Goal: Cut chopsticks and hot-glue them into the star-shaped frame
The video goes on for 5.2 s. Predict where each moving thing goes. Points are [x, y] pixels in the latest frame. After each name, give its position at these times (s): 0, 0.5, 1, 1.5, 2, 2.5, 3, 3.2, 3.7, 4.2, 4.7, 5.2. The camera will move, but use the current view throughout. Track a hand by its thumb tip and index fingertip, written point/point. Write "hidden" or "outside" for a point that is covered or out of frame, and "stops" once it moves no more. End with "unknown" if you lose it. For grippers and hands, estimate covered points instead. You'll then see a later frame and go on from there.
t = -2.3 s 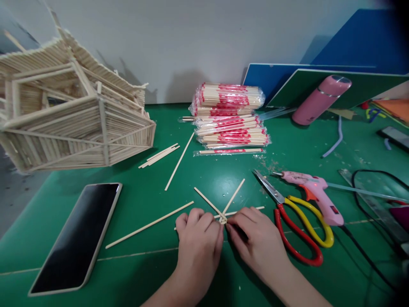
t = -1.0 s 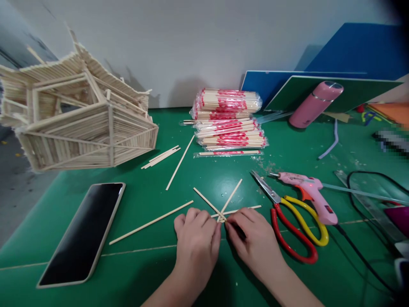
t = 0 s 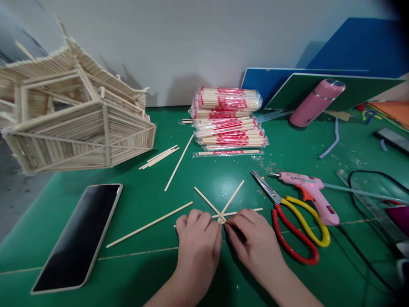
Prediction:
right hand: [230, 226]/[227, 229] [230, 226]/[227, 230] [230, 224]/[228, 231] [230, 224]/[228, 232] [230, 224]/[228, 231] [230, 225]/[228, 231] [230, 225]/[228, 228] [230, 225]/[227, 230] [230, 224]/[227, 230] [230, 226]/[227, 229] [239, 235]/[234, 232] [234, 228]/[230, 228]

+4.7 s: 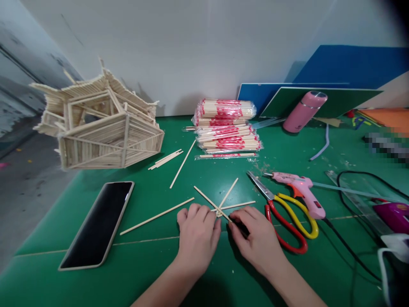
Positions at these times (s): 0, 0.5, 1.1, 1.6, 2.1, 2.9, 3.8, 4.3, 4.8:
right hand: [234, 224]/[230, 222] [230, 219]/[226, 219] [229, 212]/[225, 210] [229, 205]/[223, 207] [227, 204]/[224, 208] [223, 209]/[221, 211] unknown

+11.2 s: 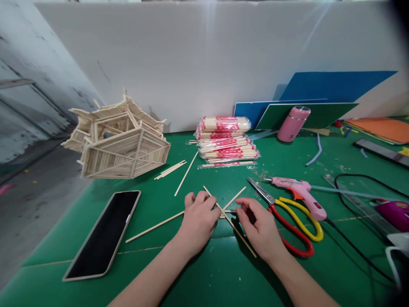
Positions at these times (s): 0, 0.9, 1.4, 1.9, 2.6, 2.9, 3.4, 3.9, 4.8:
left hand: [217, 212]/[219, 217] [195, 213]/[195, 222] [215, 219]/[216, 219] [218, 220]/[217, 224] [217, 225]/[218, 232] stops

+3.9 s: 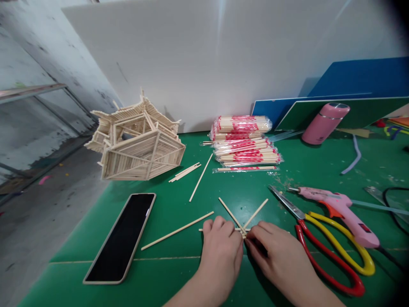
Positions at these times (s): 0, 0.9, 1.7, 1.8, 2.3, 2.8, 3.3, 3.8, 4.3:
left hand: [239, 238]/[241, 249] [241, 237]/[241, 248] [216, 211]/[214, 217] [211, 208]/[209, 211] [267, 245]/[260, 225] [271, 234]/[272, 259] [291, 301]/outside [193, 226]/[193, 218] [191, 219]/[191, 225]
right hand: [250, 240]/[251, 246] [251, 238]/[252, 245] [302, 204]/[297, 221] [309, 203]/[300, 217] [375, 204]/[362, 219] [308, 243]/[288, 232] [280, 268]/[260, 260] [325, 203]/[346, 186] [308, 208]/[315, 192]

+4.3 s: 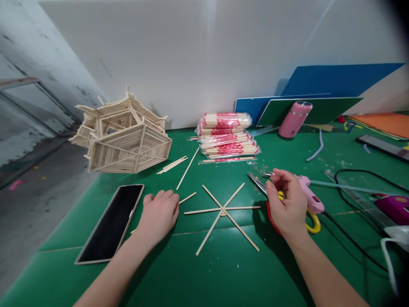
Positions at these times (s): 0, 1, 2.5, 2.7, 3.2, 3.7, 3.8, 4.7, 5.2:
long wooden chopstick: [165, 212] [181, 207] [192, 214] [196, 221] [198, 219] [200, 218] [200, 218] [202, 220] [202, 221]
left hand: [176, 203]/[176, 209] [197, 203]/[200, 199] [207, 210]/[210, 209] [213, 216]/[213, 223] [216, 212]/[217, 218] [217, 212]/[218, 220] [217, 212]/[218, 220] [215, 215]/[217, 222] [215, 216]/[217, 222]
right hand: [269, 184]/[274, 171] [235, 208]/[232, 210] [236, 201]/[230, 196] [233, 205]/[227, 202] [226, 211]/[224, 204] [225, 209]/[223, 205] [224, 209]/[223, 205] [223, 213]/[222, 208] [225, 215]/[223, 210]

